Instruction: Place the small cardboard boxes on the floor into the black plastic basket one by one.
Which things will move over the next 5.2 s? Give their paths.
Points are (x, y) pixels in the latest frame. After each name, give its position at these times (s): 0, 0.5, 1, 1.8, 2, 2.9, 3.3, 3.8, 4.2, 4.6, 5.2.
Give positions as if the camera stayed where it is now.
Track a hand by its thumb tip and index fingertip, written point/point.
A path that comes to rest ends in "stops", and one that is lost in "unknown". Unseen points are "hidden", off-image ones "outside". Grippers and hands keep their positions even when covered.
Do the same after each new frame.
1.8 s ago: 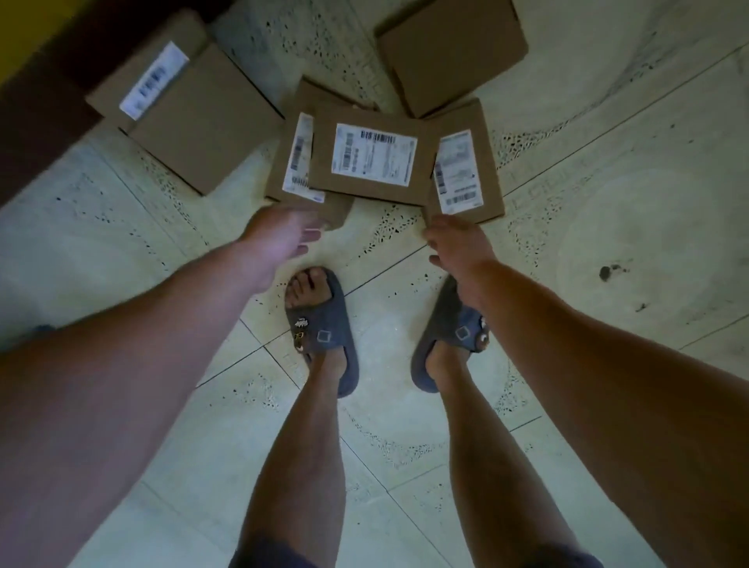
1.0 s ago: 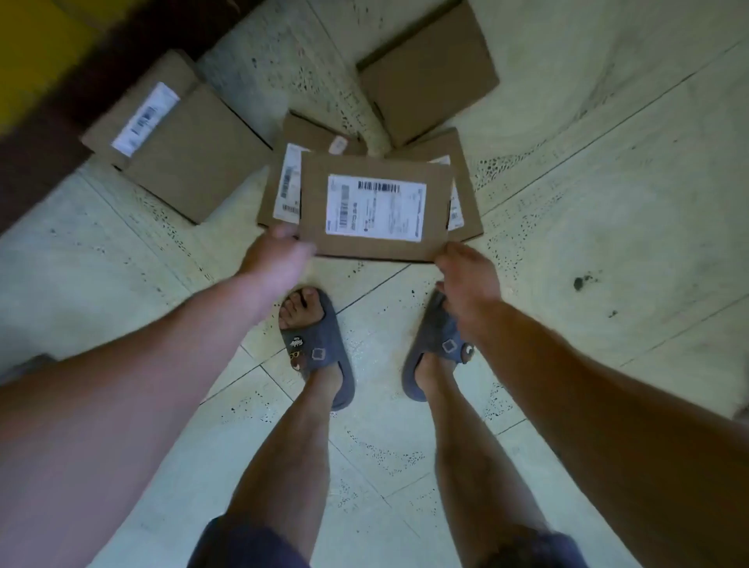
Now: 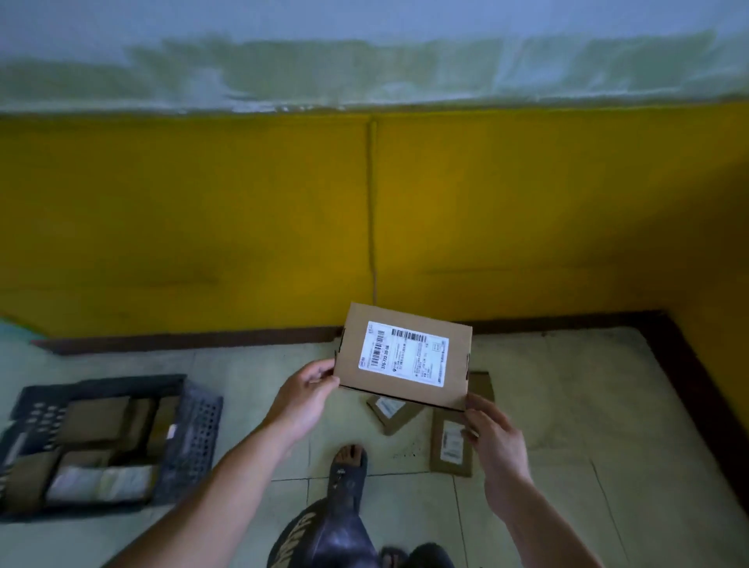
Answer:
flat cardboard box with white label: (404, 356) (154, 510) outside outside outside (2, 415) (21, 418) outside outside outside hidden
left hand: (338, 375)/(340, 358) outside/(87, 562) outside outside outside (12, 442)/(17, 443) (32, 442)/(36, 442) (4, 434)/(19, 423) outside outside outside
right hand: (468, 414)/(459, 398) (288, 499)/(267, 494) outside outside outside (67, 433)/(56, 436) (79, 436)/(74, 434) (49, 438)/(64, 438) outside outside outside

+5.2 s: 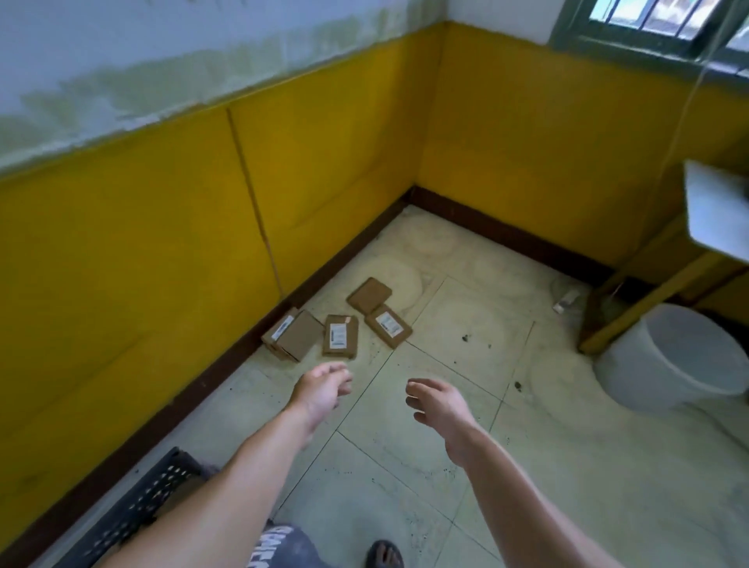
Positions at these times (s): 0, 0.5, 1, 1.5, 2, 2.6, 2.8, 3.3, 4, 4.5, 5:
plain flat cardboard box: (369, 295) (369, 295) (369, 295) (369, 295) (369, 295) (371, 293) (373, 281) (368, 220) (390, 185) (405, 269) (335, 416)
left hand: (347, 372)/(351, 365) (385, 266)/(387, 265) (382, 215)/(384, 214) (390, 233)/(388, 237) (372, 286)/(370, 290) (365, 297)/(362, 303) (368, 285)/(366, 287) (363, 226)/(354, 230) (400, 196)/(379, 205) (433, 297)/(427, 288) (372, 468)/(343, 483)
right hand: (409, 387)/(404, 383) (431, 263)/(426, 264) (422, 207)/(417, 210) (414, 229)/(414, 231) (390, 276)/(390, 274) (389, 285)/(388, 288) (392, 275)/(389, 277) (393, 213)/(388, 213) (417, 173)/(411, 167) (415, 238)/(413, 235) (354, 354)/(344, 360)

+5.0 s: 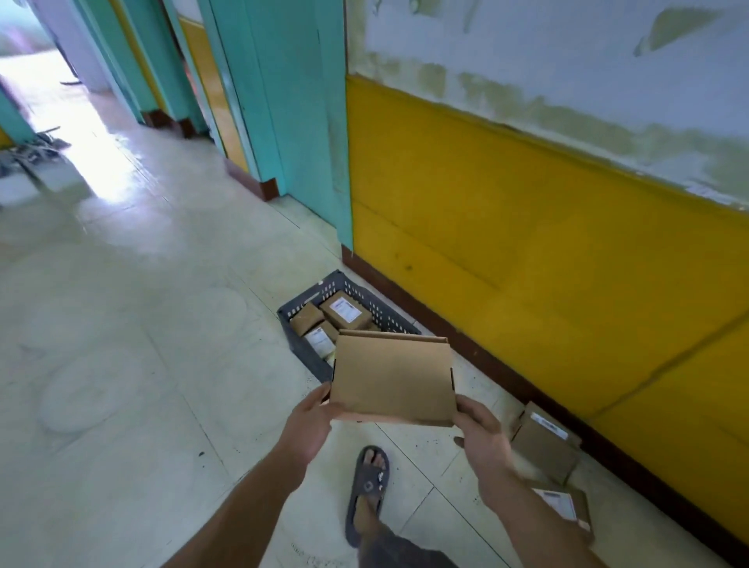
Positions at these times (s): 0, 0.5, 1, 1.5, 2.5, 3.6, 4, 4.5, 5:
plain flat cardboard box: (392, 378) (348, 269) (349, 252) (365, 308) (379, 335) stops
left hand: (344, 403)/(341, 381) (312, 280)/(317, 269) (318, 249)/(326, 249) (339, 300)/(346, 302) (360, 333)/(364, 332) (385, 295)/(389, 295) (410, 320)/(418, 323) (562, 465)/(570, 466) (665, 519)/(663, 516)
right hand: (454, 406)/(446, 392) (385, 284)/(382, 276) (366, 267)/(366, 261) (375, 324)/(374, 324) (378, 350)/(380, 357) (411, 322)/(418, 323) (431, 368)/(442, 372) outside outside

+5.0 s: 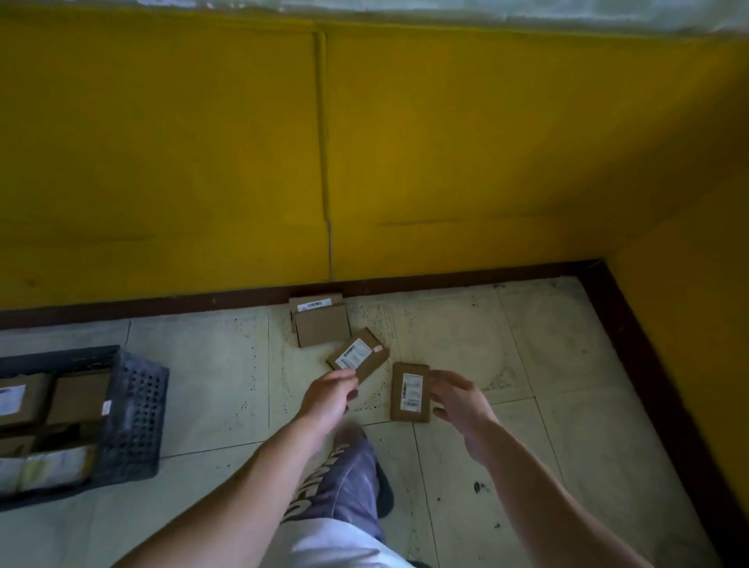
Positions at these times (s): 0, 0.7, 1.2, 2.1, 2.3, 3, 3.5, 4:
flat cardboard box with white label: (411, 392) (411, 392) (411, 392) (414, 379) (405, 371) (293, 412) outside outside
left hand: (355, 377)/(359, 368) (403, 342)/(398, 337) (428, 400)/(422, 402) (419, 404)/(410, 403) (409, 403)/(396, 398) (313, 504)/(282, 488) outside outside
right hand: (427, 386)/(421, 376) (460, 309)/(451, 309) (439, 353)/(432, 351) (433, 355)/(425, 357) (430, 344)/(421, 343) (352, 347)/(343, 351) (86, 397)/(69, 398) outside

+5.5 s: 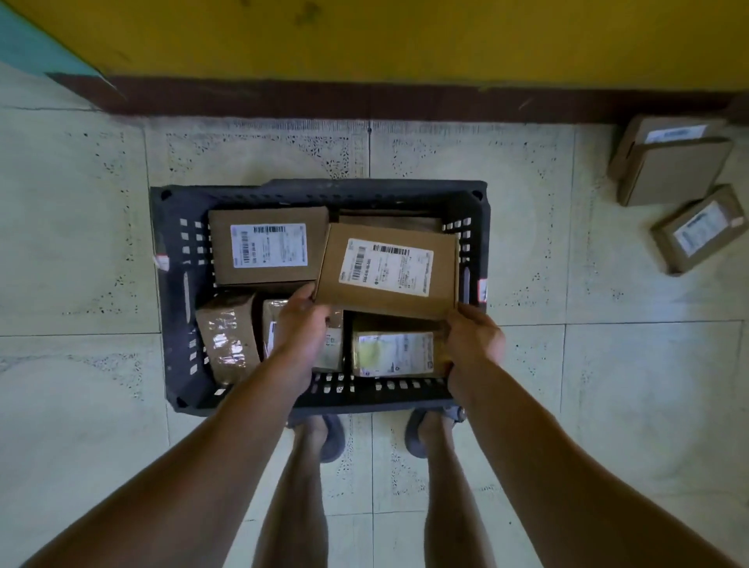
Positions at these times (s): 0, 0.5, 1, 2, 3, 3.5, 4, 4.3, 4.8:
flat cardboard box with white label: (387, 271) (384, 250) (379, 242) stops
labelled cardboard box with pink sticker: (700, 228) (700, 228) (700, 228) (700, 228) (700, 228) (700, 228) (700, 228) (698, 229) outside
left hand: (331, 307)/(332, 285) (340, 298)/(332, 279) (352, 288)/(351, 277) unknown
right hand: (451, 317)/(448, 301) (431, 295)/(431, 288) (431, 288)/(437, 284) unknown

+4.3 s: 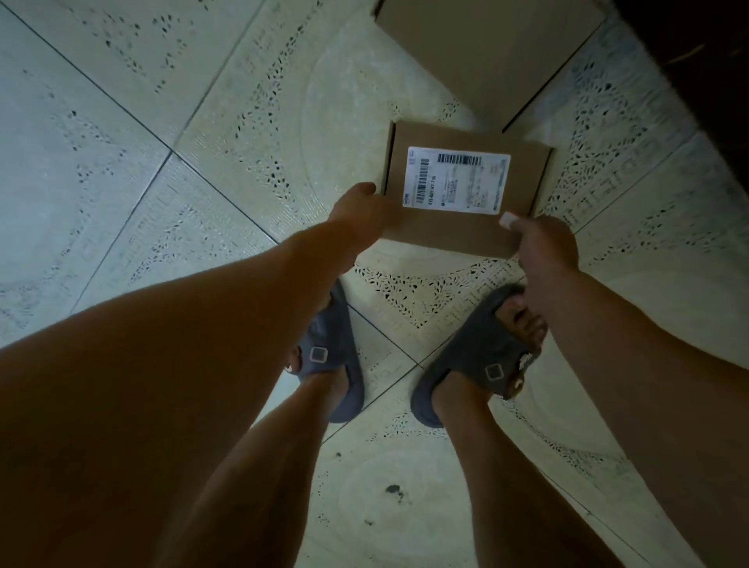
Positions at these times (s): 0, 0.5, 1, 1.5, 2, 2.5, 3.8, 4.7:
labelled cardboard box with pink sticker: (463, 187) (487, 244) hidden hidden hidden hidden hidden hidden
left hand: (388, 204)/(383, 196) (348, 270)/(366, 222) unknown
right hand: (506, 213)/(512, 222) (592, 317)/(585, 305) unknown

